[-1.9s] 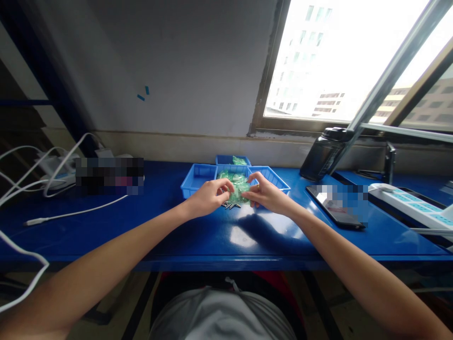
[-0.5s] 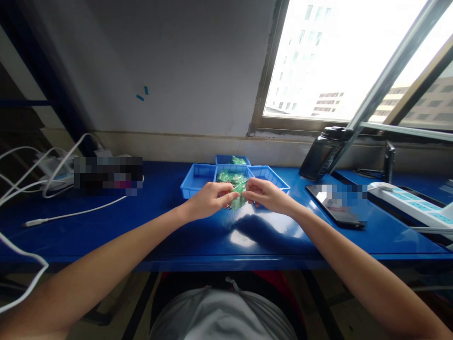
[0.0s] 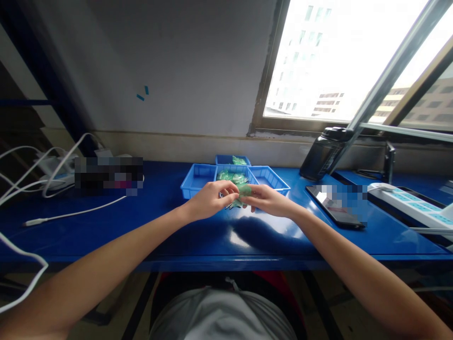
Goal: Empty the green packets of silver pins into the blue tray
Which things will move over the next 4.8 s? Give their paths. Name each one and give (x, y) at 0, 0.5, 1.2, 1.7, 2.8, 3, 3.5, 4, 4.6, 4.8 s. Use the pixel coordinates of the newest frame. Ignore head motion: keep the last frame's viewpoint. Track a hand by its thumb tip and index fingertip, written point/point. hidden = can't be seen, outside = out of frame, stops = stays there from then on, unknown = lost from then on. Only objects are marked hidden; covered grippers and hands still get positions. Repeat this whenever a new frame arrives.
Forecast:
green plastic pin packet: (243, 193) (240, 192) (239, 187) (237, 184) (240, 187) (240, 188) (234, 195) (233, 176) (231, 163) (230, 162)
left hand: (239, 195)/(240, 196) (237, 190)/(232, 193) (234, 181)/(233, 187) (233, 190)/(230, 175) (232, 198)/(242, 187) (230, 192)/(235, 190) (227, 190)/(227, 191) (226, 187)/(227, 184) (222, 189)/(221, 187) (225, 189)/(225, 185)
right hand: (241, 200)/(239, 201) (243, 192)/(244, 190) (247, 182)/(238, 188) (245, 190)/(248, 187) (245, 184)/(239, 191) (244, 186)/(244, 199) (244, 200)/(239, 192) (241, 171)/(238, 172) (234, 171)/(234, 169) (244, 182)/(243, 184)

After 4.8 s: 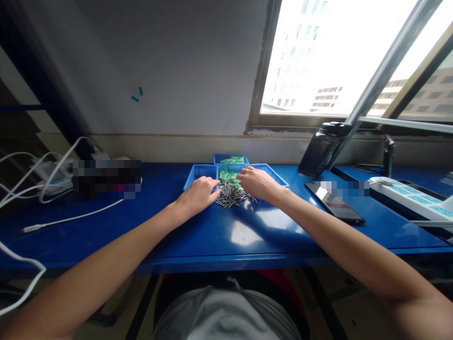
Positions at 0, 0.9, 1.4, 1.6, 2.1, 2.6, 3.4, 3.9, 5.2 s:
pale green plastic pin packet: hidden (235, 177) (235, 180) (231, 185) (239, 202) (236, 204) (231, 202) (230, 207) (234, 213)
left hand: (221, 190)/(221, 185) (230, 216)/(230, 218) (231, 217)/(234, 209) (231, 216)/(232, 208) (231, 214)/(228, 214) (231, 217)/(246, 197) (237, 215)/(234, 213) (237, 221)/(235, 214) (241, 223)/(233, 217)
right hand: (241, 181)/(240, 183) (244, 178)/(245, 181) (243, 178)/(241, 180) (241, 181)/(238, 184) (250, 197)/(247, 199) (245, 199)/(244, 198) (242, 206)/(245, 207) (238, 213)/(241, 216) (241, 216)/(240, 214)

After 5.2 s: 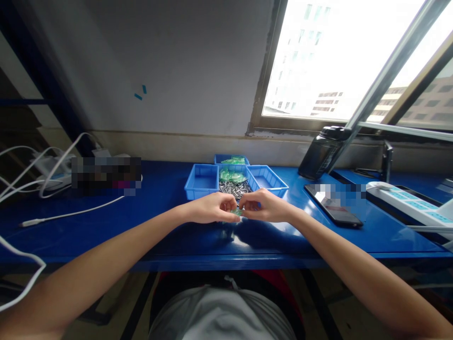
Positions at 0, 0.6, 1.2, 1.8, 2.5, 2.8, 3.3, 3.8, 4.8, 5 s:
left hand: (243, 221)/(234, 215) (239, 224)/(235, 214) (239, 224)/(238, 214) (241, 231)/(241, 216) (238, 229)/(236, 218) (237, 227)/(238, 215) (237, 214)/(234, 211) (238, 212)/(232, 213) stops
right hand: (242, 215)/(241, 213) (244, 216)/(238, 213) (242, 214)/(239, 212) (239, 216)/(242, 215) (240, 216)/(240, 216) (240, 213)/(244, 215) (240, 212)/(245, 214) (241, 217)/(245, 220) (240, 209)/(244, 211) (240, 205)/(240, 206)

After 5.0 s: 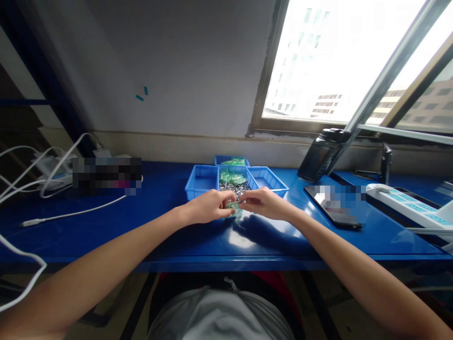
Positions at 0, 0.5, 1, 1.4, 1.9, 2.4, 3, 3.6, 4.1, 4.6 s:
pale green plastic pin packet: (235, 210) (237, 210) (238, 211) (237, 211) (239, 202) (239, 201) (239, 195) (239, 195) (239, 200) (238, 199)
left hand: (235, 212)/(235, 209) (234, 213)/(234, 209) (235, 213)/(234, 209) (233, 221)/(232, 212) (238, 206)/(238, 197) (229, 202)/(237, 195) (231, 197)/(225, 202) (231, 198)/(228, 197) (228, 202)/(234, 201) (232, 204)/(237, 197)
right hand: (240, 206)/(240, 207) (241, 214)/(242, 212) (241, 215)/(247, 215) (243, 215)/(249, 216) (243, 203)/(252, 209) (244, 195)/(252, 205) (246, 205)/(240, 198) (243, 202)/(249, 207) (244, 198)/(253, 207) (245, 191)/(250, 202)

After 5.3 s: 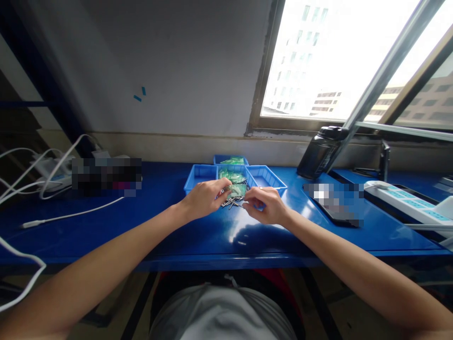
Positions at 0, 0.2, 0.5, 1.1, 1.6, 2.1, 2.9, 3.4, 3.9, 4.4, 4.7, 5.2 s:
left hand: (230, 193)/(230, 190) (227, 190)/(230, 179) (227, 189)/(230, 185) (225, 196)/(234, 192) (233, 195)/(229, 201) (234, 192)/(226, 203) (232, 199)/(233, 203) (232, 196)/(229, 203) (236, 201)/(234, 207) (233, 193)/(231, 191) (235, 193)/(231, 196) (234, 187)/(231, 194)
right hand: (244, 207)/(246, 206) (244, 198)/(243, 197) (243, 199)/(237, 192) (241, 196)/(237, 196) (240, 194)/(250, 203) (241, 209)/(238, 194) (243, 191)/(247, 196) (243, 194)/(249, 199) (239, 199)/(240, 201) (242, 198)/(240, 202) (242, 197)/(240, 197) (247, 198)/(242, 195)

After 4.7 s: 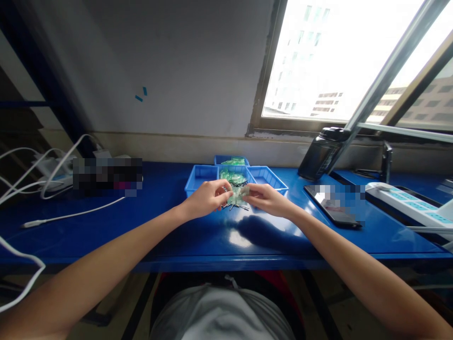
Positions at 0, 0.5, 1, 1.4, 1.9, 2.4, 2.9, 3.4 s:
pale green plastic pin packet: (238, 195) (237, 195) (233, 195) (235, 193) (239, 198) (238, 193) (237, 188) (238, 176)
left hand: (236, 194)/(232, 198) (235, 188)/(232, 195) (236, 205)/(233, 191) (239, 206)/(235, 203) (238, 200)/(233, 198) (234, 196)/(233, 199) (233, 191)/(232, 189) (231, 210)/(235, 209)
right hand: (243, 198)/(241, 198) (248, 200)/(243, 196) (243, 202)/(242, 203) (240, 203)/(237, 199) (241, 205)/(239, 207) (244, 198)/(239, 199) (250, 197)/(243, 196) (252, 176)/(245, 179)

